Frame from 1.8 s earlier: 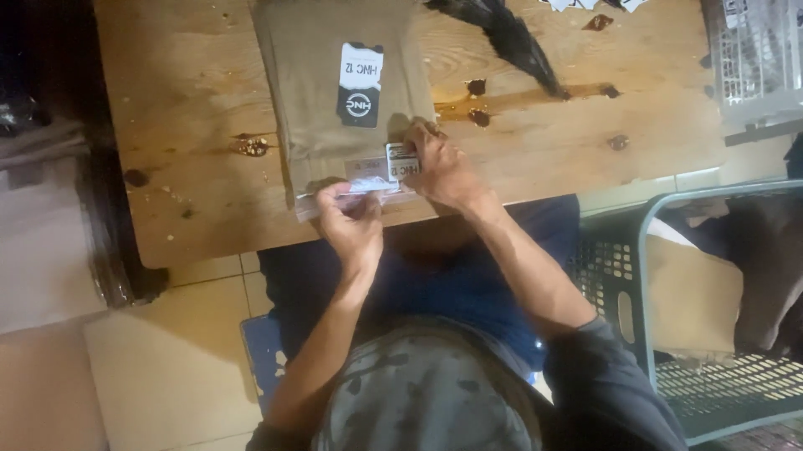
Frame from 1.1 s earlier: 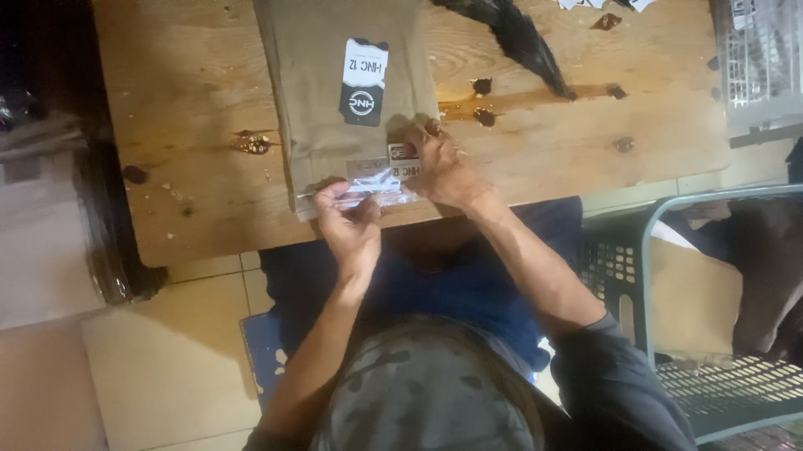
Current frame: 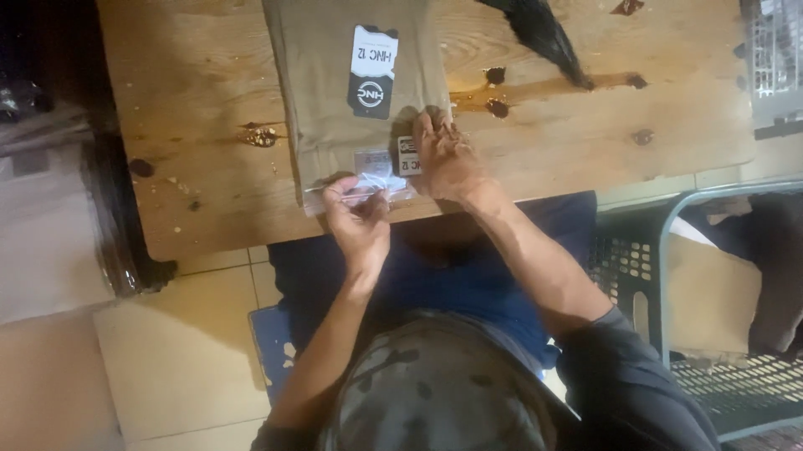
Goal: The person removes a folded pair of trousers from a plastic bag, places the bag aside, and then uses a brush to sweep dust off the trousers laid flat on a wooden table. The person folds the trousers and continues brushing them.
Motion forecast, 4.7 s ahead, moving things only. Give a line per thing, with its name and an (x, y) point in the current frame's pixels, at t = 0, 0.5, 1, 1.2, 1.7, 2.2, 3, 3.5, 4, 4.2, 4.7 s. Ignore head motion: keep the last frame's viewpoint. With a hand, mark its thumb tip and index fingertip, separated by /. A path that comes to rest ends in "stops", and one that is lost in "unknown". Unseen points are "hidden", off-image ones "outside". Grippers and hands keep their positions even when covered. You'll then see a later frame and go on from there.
left hand: (384, 190)/(354, 176) (385, 194)/(355, 178) (384, 196)/(353, 180) (354, 193)/(320, 187) (336, 197)/(311, 194) (335, 196)/(311, 197) (337, 195)/(314, 196) (336, 196)/(317, 198) (334, 195)/(316, 196) (335, 196)/(319, 197) (322, 200)/(305, 198)
right hand: (412, 183)/(425, 118) (410, 181)/(416, 130) (405, 180)/(420, 118) (405, 179)/(404, 129) (386, 183)/(387, 150) (377, 181)/(395, 143) (443, 175)/(449, 137) (381, 183)/(389, 178) (364, 180)/(380, 174) (373, 183)/(386, 170) (362, 196)/(388, 165)

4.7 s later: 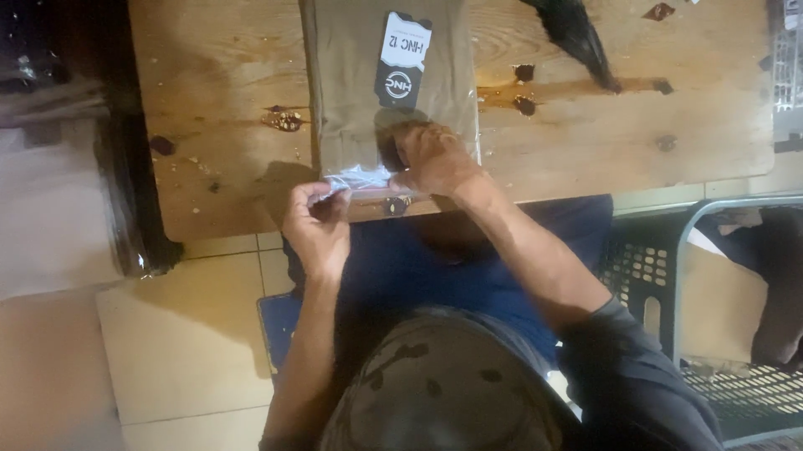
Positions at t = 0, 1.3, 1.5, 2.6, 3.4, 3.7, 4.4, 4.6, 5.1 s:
left hand: (346, 190)/(329, 188) (337, 194)/(323, 196) (340, 193)/(323, 196) (324, 193)/(310, 192) (328, 195)/(312, 188) (327, 197)/(310, 192) (331, 197)/(308, 191) (329, 196)/(309, 193) (326, 203)/(309, 199)
right hand: (383, 189)/(410, 159) (394, 177)/(409, 173) (381, 178)/(397, 174) (377, 189)/(393, 160) (363, 181)/(377, 172) (370, 183)/(383, 163) (363, 169)/(376, 166) (351, 188)/(374, 159) (346, 172)/(350, 164)

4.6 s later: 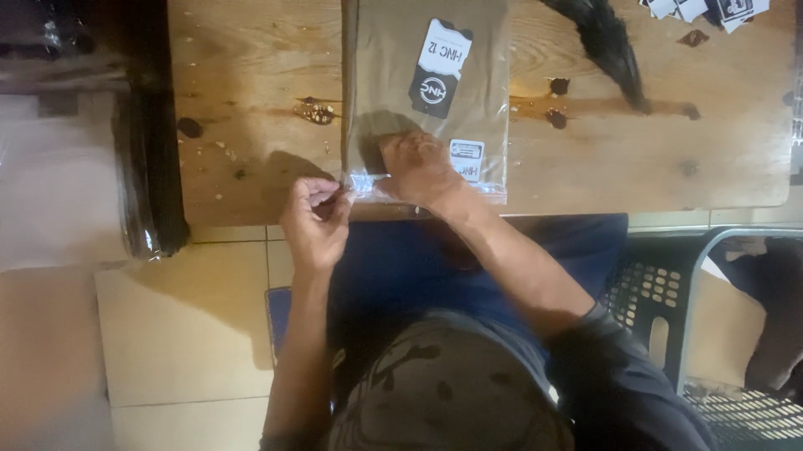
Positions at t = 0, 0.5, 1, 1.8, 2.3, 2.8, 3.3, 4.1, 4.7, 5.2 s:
left hand: (354, 192)/(334, 187) (348, 198)/(332, 193) (340, 226)/(354, 207) (347, 232)/(352, 203) (345, 231)/(353, 204) (346, 233)/(353, 205) (348, 235)/(356, 207) (342, 232)/(354, 206) (346, 234)/(354, 203) (351, 228)/(354, 197)
right hand: (373, 185)/(399, 158) (370, 169)/(374, 161) (372, 191)/(384, 170) (361, 189)/(380, 167) (356, 183)/(374, 166) (361, 192)/(377, 169) (353, 177)/(366, 179) (351, 187)/(363, 178) (352, 200)/(370, 139) (383, 196)/(414, 153)

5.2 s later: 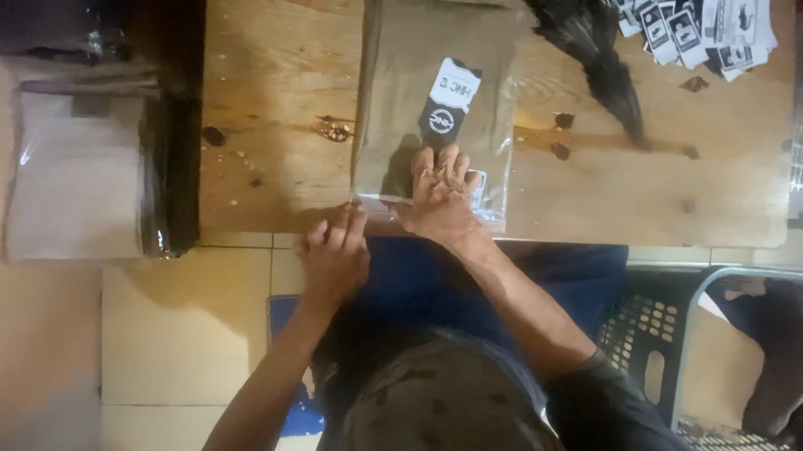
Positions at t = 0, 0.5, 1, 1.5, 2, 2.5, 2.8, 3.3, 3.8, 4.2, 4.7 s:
tan folded trousers in clear plastic bag: (438, 110) (467, 116) (491, 118) (487, 118) (504, 123) (480, 116) (451, 126) stops
black feather duster: (602, 71) (602, 71) (602, 71) (602, 71) (602, 71) (602, 71) (593, 39) (422, 199) (504, 55) (552, 87) (602, 91)
left hand: (358, 238)/(362, 209) (353, 243)/(370, 209) (353, 245)/(368, 209) (351, 245)/(360, 211) (358, 222)/(348, 202) (336, 200)/(329, 193) (307, 178)/(302, 173) (301, 177)/(282, 168) (296, 177)/(280, 169) (295, 176)/(285, 168) (320, 177)/(301, 168)
right hand: (391, 209)/(423, 170) (468, 217)/(503, 182) (498, 219)/(531, 196) (503, 220)/(519, 197) (482, 200)/(499, 158) (458, 203)/(473, 165) (598, 98)/(630, 69) (487, 203)/(470, 194) (512, 106)/(514, 83) (567, 148)/(562, 151) (532, 84)/(550, 56)

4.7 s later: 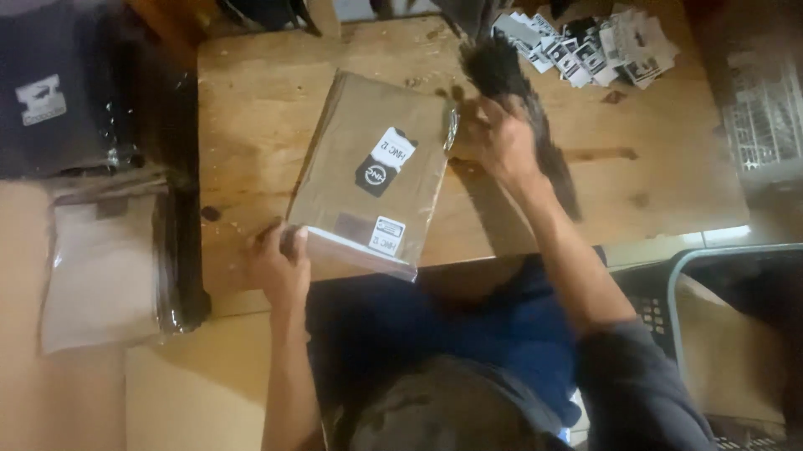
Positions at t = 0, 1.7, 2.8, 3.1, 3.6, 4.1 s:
tan folded trousers in clear plastic bag: (373, 170) (373, 170) (373, 170) (373, 170) (378, 173) (417, 171)
black feather duster: (527, 119) (344, 189) (526, 127) (549, 129) stops
left hand: (301, 232)/(284, 227) (250, 253)/(234, 240) (337, 242)/(297, 203) (327, 223)/(293, 200) (342, 218)/(298, 206) (311, 212)/(288, 197)
right hand: (469, 124)/(477, 100) (394, 194)/(386, 181) (517, 192)/(512, 165) (497, 140)/(503, 121) (458, 163)/(457, 145) (519, 119)/(513, 105)

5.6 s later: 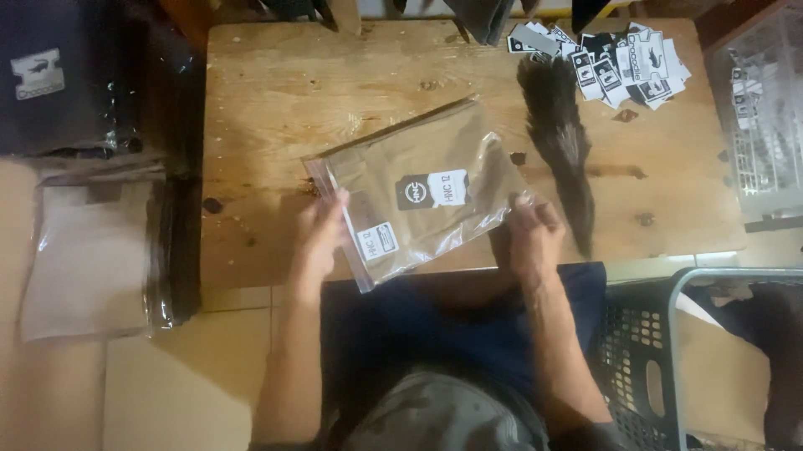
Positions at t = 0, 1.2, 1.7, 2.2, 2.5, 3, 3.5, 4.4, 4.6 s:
tan folded trousers in clear plastic bag: (417, 194) outside (38, 286) outside outside outside outside hidden hidden
black feather duster: (560, 144) (560, 144) (560, 144) (396, 160) (389, 88) (334, 198) (572, 136) (581, 117) (581, 117)
left hand: (346, 193)/(339, 201) (76, 306)/(67, 315) (81, 324)/(87, 336) (111, 273)/(66, 281) (199, 222)/(176, 220) (274, 209)/(223, 190) (408, 180)/(361, 139) (529, 202)/(501, 153) (621, 253)/(604, 204)
right hand: (503, 199)/(510, 204) (166, 198)/(169, 143) (443, 224)/(415, 197) (438, 228)/(435, 214) (396, 162)/(402, 137) (406, 229)/(395, 212) (614, 168)/(626, 152) (617, 237)/(615, 218) (704, 294)/(701, 280)

